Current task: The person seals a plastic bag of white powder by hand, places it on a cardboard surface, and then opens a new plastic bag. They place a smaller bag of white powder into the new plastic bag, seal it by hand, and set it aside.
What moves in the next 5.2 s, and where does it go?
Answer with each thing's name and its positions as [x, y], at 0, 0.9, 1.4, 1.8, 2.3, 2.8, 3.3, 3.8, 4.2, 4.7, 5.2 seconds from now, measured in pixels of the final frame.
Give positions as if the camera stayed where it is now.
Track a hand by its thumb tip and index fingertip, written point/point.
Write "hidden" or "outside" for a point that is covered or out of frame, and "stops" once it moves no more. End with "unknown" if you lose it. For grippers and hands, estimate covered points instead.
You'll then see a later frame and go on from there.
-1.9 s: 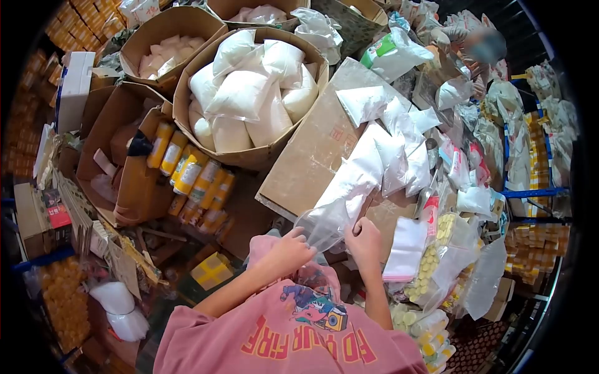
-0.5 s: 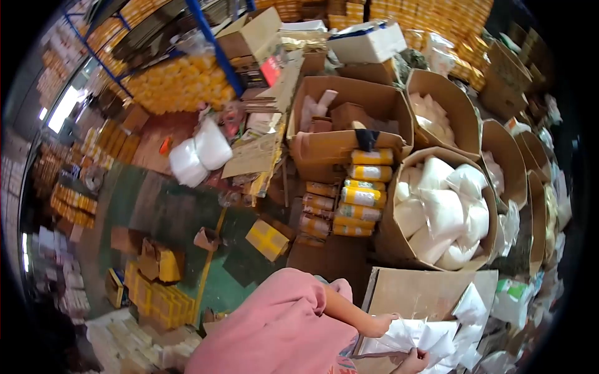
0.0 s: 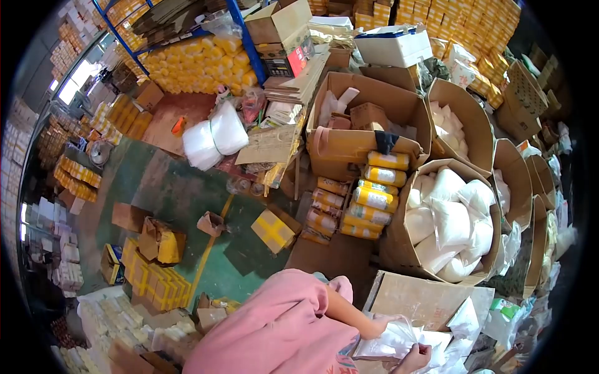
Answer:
clear zip bag with red seal: [397, 340] [404, 345] [384, 369] [378, 364] [366, 356] [348, 352] [356, 346] [364, 341] [367, 341] stops
left hand: [401, 316]/[398, 322] [386, 323]/[387, 325] [395, 351]/[394, 350] [398, 347]/[399, 347] [372, 334]/[369, 337] [356, 340]/[356, 341] [352, 336]/[363, 327] [366, 331]/[376, 319] [369, 326]/[375, 324] [379, 326]/[379, 326] [379, 328]/[380, 327]
right hand: [415, 346]/[419, 346] [403, 372]/[409, 364] outside outside outside [345, 364]/[343, 363] [356, 358]/[357, 359] [360, 354]/[361, 355] [366, 353]/[365, 354] [372, 353]/[370, 351] [369, 357]/[370, 351]

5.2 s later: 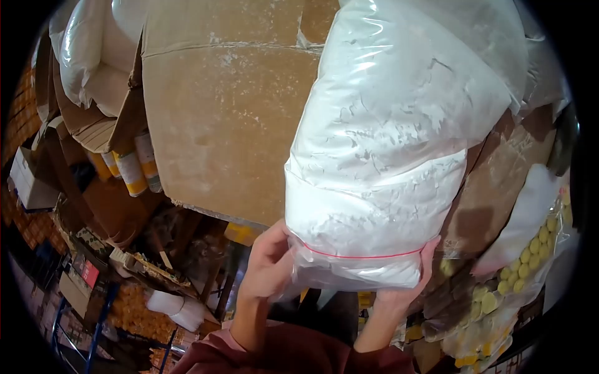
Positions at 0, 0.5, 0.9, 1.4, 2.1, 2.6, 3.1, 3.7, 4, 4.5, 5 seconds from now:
clear zip bag with red seal: [356, 273] [347, 269] [335, 247] [340, 267] [346, 273] [359, 280] [367, 244] [385, 251] [373, 276] [452, 189] [364, 198]
bag of white powder: [384, 154] [387, 145] [397, 139] [398, 128] [390, 131] [393, 140] [393, 130] [406, 131] [401, 156] [424, 112] [378, 148]
left hand: [302, 247]/[310, 221] [296, 199]/[300, 189] [285, 170]/[283, 162] [317, 189]/[313, 179] [308, 201]/[313, 207] [310, 190]/[318, 167] [290, 179]/[299, 174] [316, 187]/[322, 171] [321, 190]/[300, 187] [360, 72]/[358, 68] [328, 163]/[309, 125]
right hand: [433, 242]/[420, 210] [436, 246]/[417, 214] [417, 235]/[422, 239] [423, 210]/[423, 216] [404, 258]/[408, 244] [440, 257]/[425, 218] [422, 225]/[425, 216] [447, 199]/[461, 207] [453, 201]/[457, 210] [501, 131]/[497, 121] [430, 182]/[425, 163]

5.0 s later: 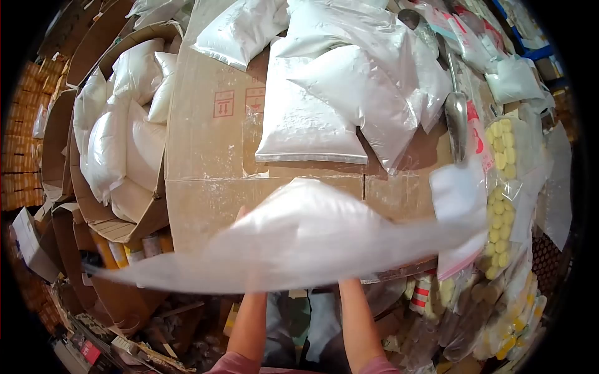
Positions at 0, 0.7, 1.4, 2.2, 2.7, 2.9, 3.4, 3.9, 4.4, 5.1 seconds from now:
clear zip bag with red seal: [299, 248] [306, 253] [316, 244] [321, 254] [301, 303] [289, 325] [272, 321] [255, 323] [232, 335] outside
bag of white powder: [304, 220] [300, 238] [315, 246] [320, 261] [308, 305] [293, 325] [275, 322] [258, 325] [264, 346] outside
left hand: [271, 231]/[256, 213] [272, 245]/[270, 234] [284, 265]/[278, 253] [291, 269]/[293, 276] [275, 306]/[274, 294] [275, 307]/[271, 297] [286, 302]/[285, 298] [287, 313]/[283, 311] [269, 332]/[266, 324] outside
right hand: [344, 227]/[340, 218] [333, 241]/[331, 244] [334, 276]/[340, 267] [359, 268]/[360, 272] [326, 310]/[329, 296] [281, 343]/[282, 330] [232, 348]/[233, 335] [211, 342]/[215, 330] [204, 341]/[212, 331] [358, 356]/[366, 347]

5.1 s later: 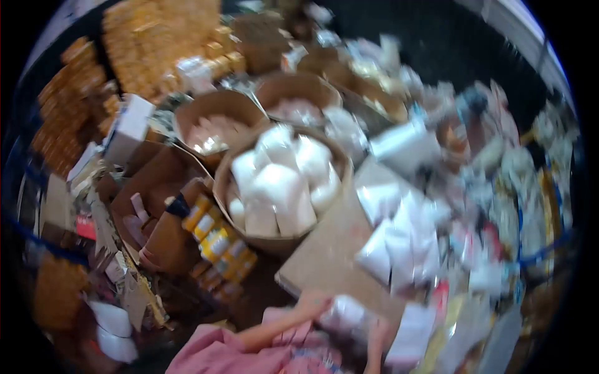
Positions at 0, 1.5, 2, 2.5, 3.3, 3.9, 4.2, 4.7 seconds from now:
clear zip bag with red seal: [346, 316] [327, 314] [324, 313] [328, 316] [337, 305] stops
bag of white powder: [346, 316] [328, 312] [325, 311] [327, 311] [338, 302] stops
left hand: [329, 303]/[325, 302] [321, 304]/[320, 302] [315, 301]/[313, 301] [310, 303]/[309, 303] [320, 288]/[320, 287] [348, 319]/[352, 316] [348, 314]/[347, 312] [347, 315]/[346, 311]
right hand: [372, 319]/[371, 322] [334, 319]/[339, 324] [339, 322]/[341, 323] [345, 331]/[351, 331] [356, 318]/[353, 314] [354, 323]/[352, 318] [358, 323]/[360, 319] [359, 320]/[360, 319]

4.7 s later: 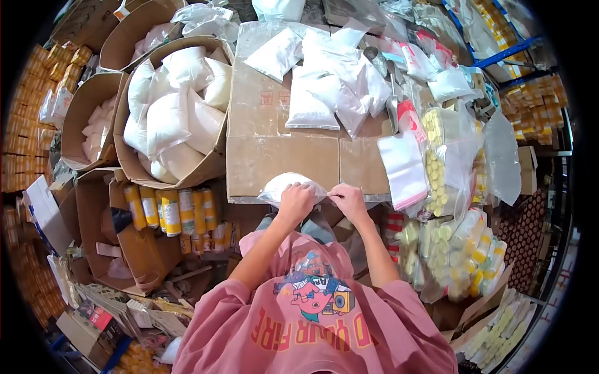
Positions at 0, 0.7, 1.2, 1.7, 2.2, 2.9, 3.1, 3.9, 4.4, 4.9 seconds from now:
left hand: [314, 198]/[311, 194] [311, 199]/[309, 197] [312, 197]/[308, 198] [310, 198]/[306, 198] [308, 197]/[304, 198] [303, 200]/[303, 199] [300, 201]/[301, 199] stops
right hand: [332, 196]/[332, 193] [329, 196]/[330, 194] [326, 195]/[328, 191] [324, 193]/[324, 191] [318, 193]/[318, 191] [317, 197]/[317, 194] [316, 197]/[319, 194] [319, 196]/[321, 194] [311, 195]/[312, 194] [306, 195]/[305, 191]

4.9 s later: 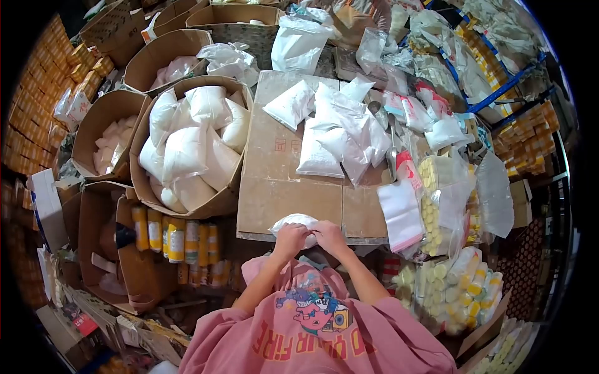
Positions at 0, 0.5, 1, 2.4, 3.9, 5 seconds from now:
left hand: [309, 235]/[307, 233] [307, 237]/[305, 237] [301, 236]/[301, 236] [289, 236]/[290, 234] [305, 230]/[303, 226] [297, 233]/[299, 233]
right hand: [314, 232]/[313, 228] [327, 234]/[328, 232] [317, 235]/[318, 233] [306, 233]/[307, 231] [319, 233]/[316, 228] [316, 232]/[315, 231]

